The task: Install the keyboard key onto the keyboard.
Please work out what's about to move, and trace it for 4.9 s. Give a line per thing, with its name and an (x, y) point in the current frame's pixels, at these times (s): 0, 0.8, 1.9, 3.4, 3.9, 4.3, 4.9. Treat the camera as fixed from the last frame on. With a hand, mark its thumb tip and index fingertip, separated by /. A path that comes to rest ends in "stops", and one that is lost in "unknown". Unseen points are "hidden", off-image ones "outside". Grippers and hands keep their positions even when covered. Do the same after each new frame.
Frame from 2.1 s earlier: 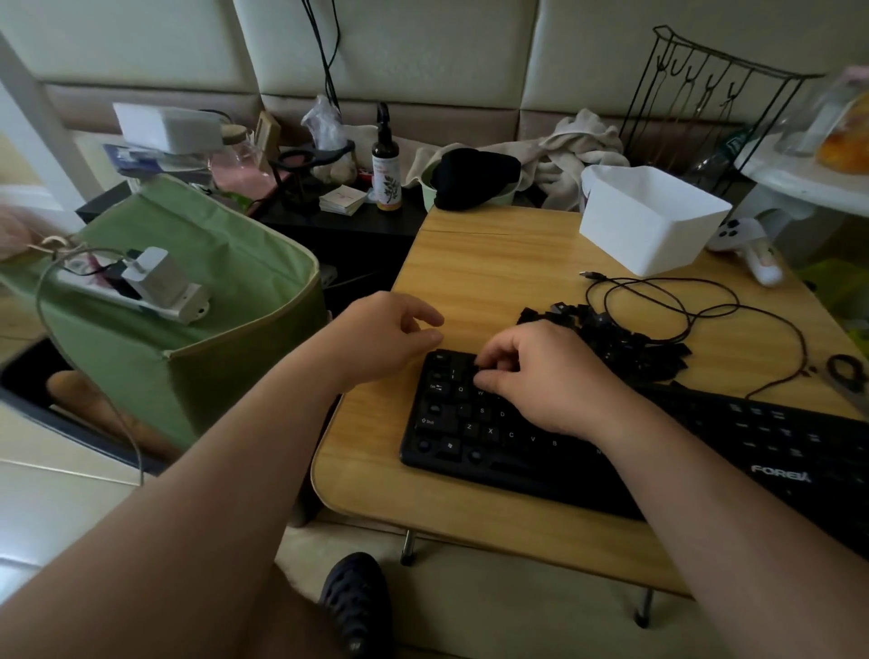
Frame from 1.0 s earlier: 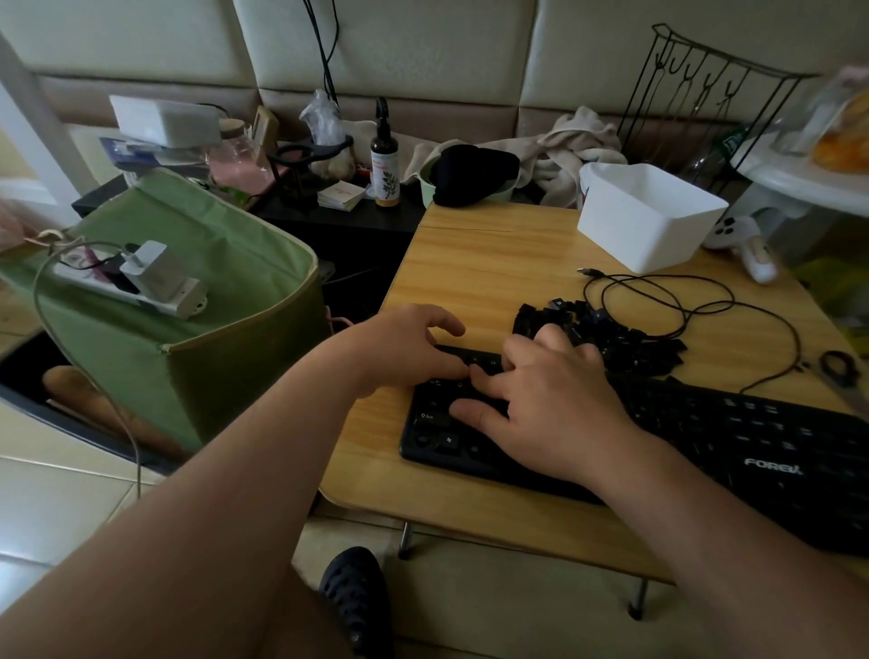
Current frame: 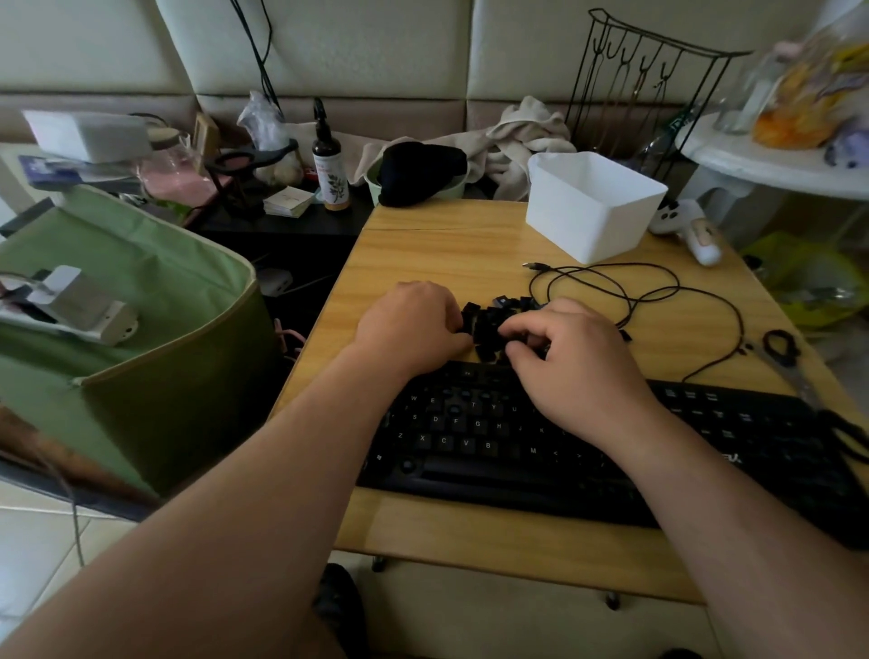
black keycap: (468, 326) (481, 316) (448, 354) (369, 406) (373, 395) hidden hidden
left hand: (472, 336)/(458, 328) (461, 311)/(473, 313) (433, 350)/(436, 347) (366, 404)/(346, 416) (371, 382)/(353, 389) (461, 323)/(491, 325) (478, 318)/(489, 320)
right hand: (509, 339)/(492, 328) (495, 338)/(489, 294) (440, 367)/(444, 348) (366, 412)/(367, 408) (369, 406)/(371, 401) (542, 324)/(514, 318) (567, 324)/(540, 313)

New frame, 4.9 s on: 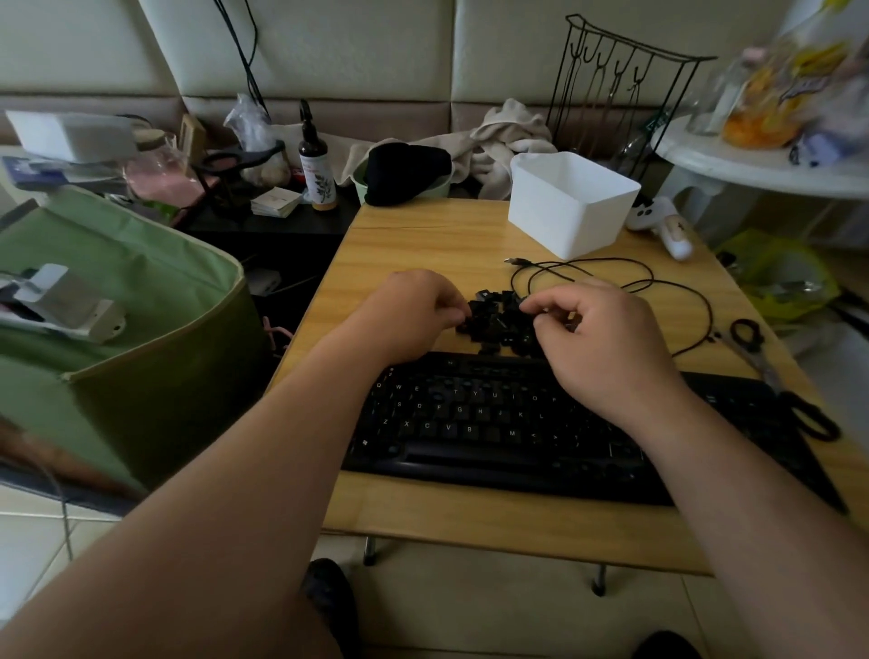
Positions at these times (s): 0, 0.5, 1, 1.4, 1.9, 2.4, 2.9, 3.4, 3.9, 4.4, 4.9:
black keycap: (468, 317) (490, 325) (498, 327) (481, 321) (384, 371) (341, 435) (335, 434) (343, 415) hidden hidden hidden
black keycap: hidden hidden hidden hidden hidden hidden hidden hidden hidden (507, 339) (515, 314)
left hand: (460, 310)/(470, 312) (466, 325)/(492, 317) (482, 325)/(494, 326) (469, 322)/(469, 324) (376, 362)/(372, 379) (333, 438)/(320, 427) (337, 439)/(323, 430) (347, 418)/(329, 414) (487, 326)/(472, 319) (502, 338)/(470, 322) (505, 304)/(510, 313)
right hand: (542, 313)/(516, 302) (498, 340)/(495, 313) (505, 336)/(492, 307) (472, 338)/(479, 305) (379, 385)/(380, 360) (320, 446)/(336, 423) (321, 444)/(334, 438) (338, 434)/(348, 417) (511, 329)/(497, 317) (537, 327)/(522, 315) (517, 333)/(508, 290)

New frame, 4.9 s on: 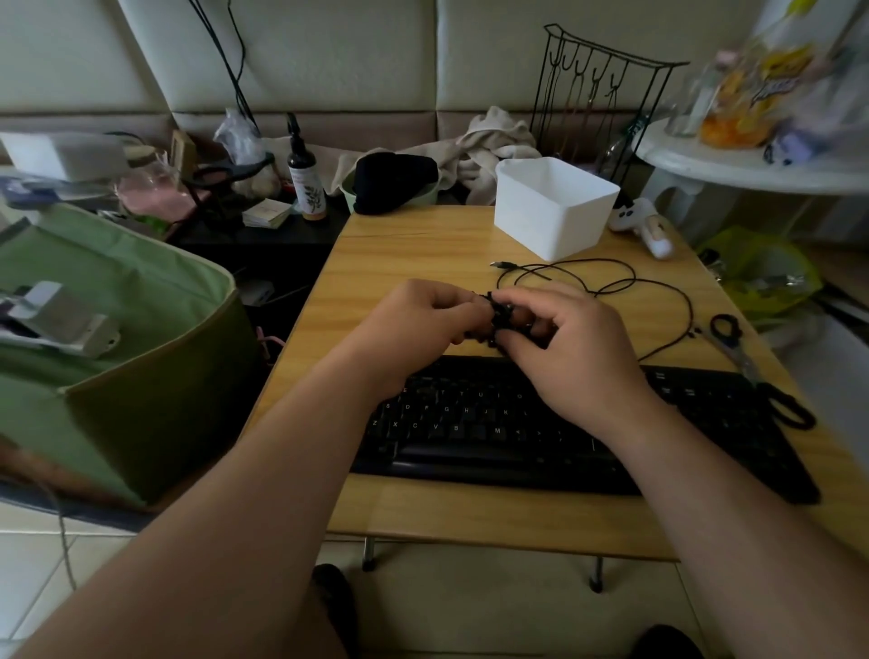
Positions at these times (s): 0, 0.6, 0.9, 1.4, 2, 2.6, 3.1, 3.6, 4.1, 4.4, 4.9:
black keycap: (498, 317) (499, 313) (482, 326) (408, 379) (380, 440) stops
black keycap: hidden hidden hidden hidden hidden hidden hidden (454, 325) (498, 304) stops
left hand: (487, 307)/(492, 316) (481, 303)/(491, 315) (468, 326)/(466, 331) (395, 377)/(389, 389) (371, 442)/(376, 363) (375, 449)/(380, 354) (391, 335)/(390, 314) (459, 332)/(450, 319) (488, 299)/(498, 322) (482, 298)/(507, 313) (485, 309)/(501, 316)
right hand: (500, 335)/(489, 293) (502, 329)/(492, 300) (482, 338)/(487, 314) (399, 389)/(409, 372) (361, 442)/(372, 434) (365, 446)/(375, 448) (451, 367)/(438, 364) (524, 320)/(507, 315) (493, 334)/(494, 289) (503, 322)/(502, 294) (503, 321)/(501, 293)

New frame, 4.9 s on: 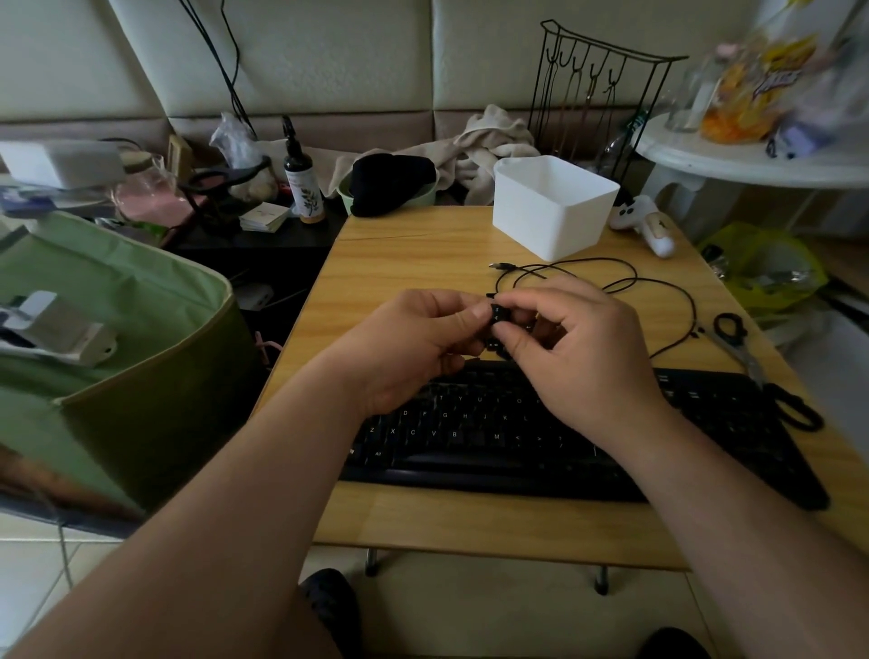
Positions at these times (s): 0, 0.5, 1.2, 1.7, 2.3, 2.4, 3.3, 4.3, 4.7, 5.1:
black keycap: (498, 314) (465, 334) (414, 370) (413, 381) hidden hidden hidden hidden hidden hidden
black keycap: hidden hidden hidden hidden hidden (436, 314) (466, 314) (435, 303) (426, 345) (415, 363)
left hand: (482, 314)/(499, 320) (376, 300)/(385, 292) (414, 362)/(407, 336) (413, 382)/(409, 335) (419, 311)/(430, 298) (425, 312)/(436, 300) (454, 302)/(473, 315) (427, 310)/(426, 301) (391, 334)/(394, 327) (413, 345)/(400, 348)
right hand: (500, 326)/(498, 298) (462, 340)/(461, 321) (406, 380)/(410, 379) (410, 380)/(407, 385) (457, 337)/(447, 341) (466, 333)/(454, 338) (467, 326)/(463, 302) (438, 311)/(438, 298) (425, 344)/(427, 342) (416, 366)/(419, 368)

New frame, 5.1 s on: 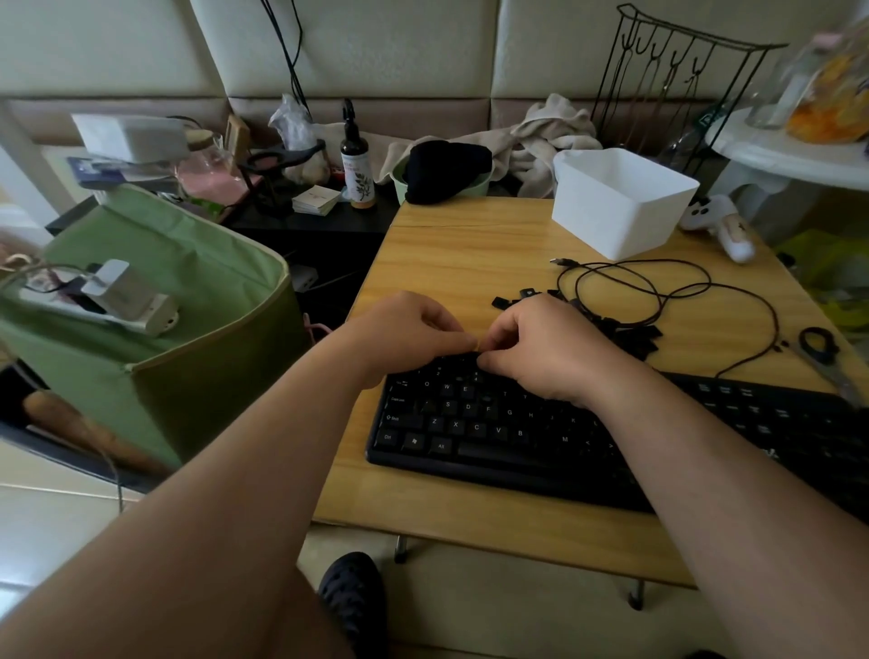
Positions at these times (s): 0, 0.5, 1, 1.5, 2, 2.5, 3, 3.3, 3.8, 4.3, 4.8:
black keycap: hidden hidden hidden hidden (533, 334) (553, 292) (556, 290) (559, 290) (535, 303) (480, 359) (458, 370)
left hand: (477, 337)/(461, 339) (477, 347)/(463, 348) (479, 349)/(467, 345) (525, 328)/(533, 315) (529, 342)/(529, 324) (541, 286)/(567, 285) (533, 274)/(566, 286) (542, 285)/(562, 296) (524, 298)/(526, 306) (464, 318)/(456, 322) (462, 364)/(445, 342)
right hand: (478, 359)/(482, 361) (473, 363)/(477, 364) (485, 358)/(482, 360) (597, 287)/(600, 287) (591, 300)/(591, 300) (552, 312)/(554, 277) (558, 303)/(560, 274) (564, 298)/(555, 269) (533, 315)/(535, 293) (469, 363)/(470, 350) (455, 378)/(457, 372)

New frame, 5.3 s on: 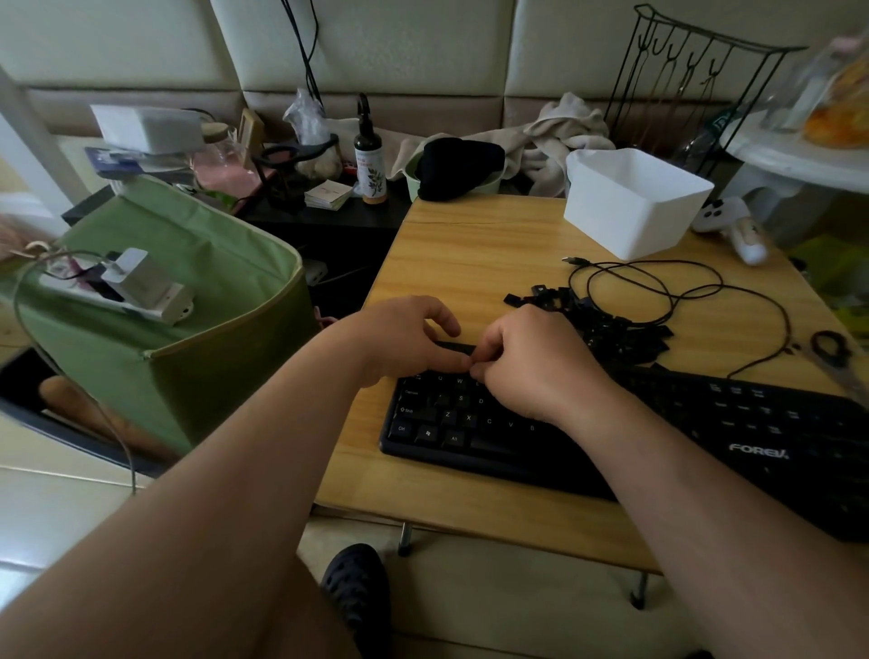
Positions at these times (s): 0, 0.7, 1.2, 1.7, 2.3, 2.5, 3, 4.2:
black keycap: hidden hidden hidden (560, 334) (560, 324) (561, 327) (553, 333) (553, 367)
left hand: (474, 365)/(460, 335) (500, 312)/(486, 316) (572, 342)/(540, 322) (551, 334)/(550, 332) (541, 333)/(556, 289) (547, 334)/(560, 289) (539, 339)/(555, 303) (550, 357)/(547, 353)
right hand: (471, 363)/(471, 367) (587, 307)/(577, 306) (602, 317)/(593, 321) (583, 325)/(572, 326) (558, 333)/(554, 310) (560, 333)/(560, 313) (557, 342)/(555, 329) (554, 371)/(558, 369)

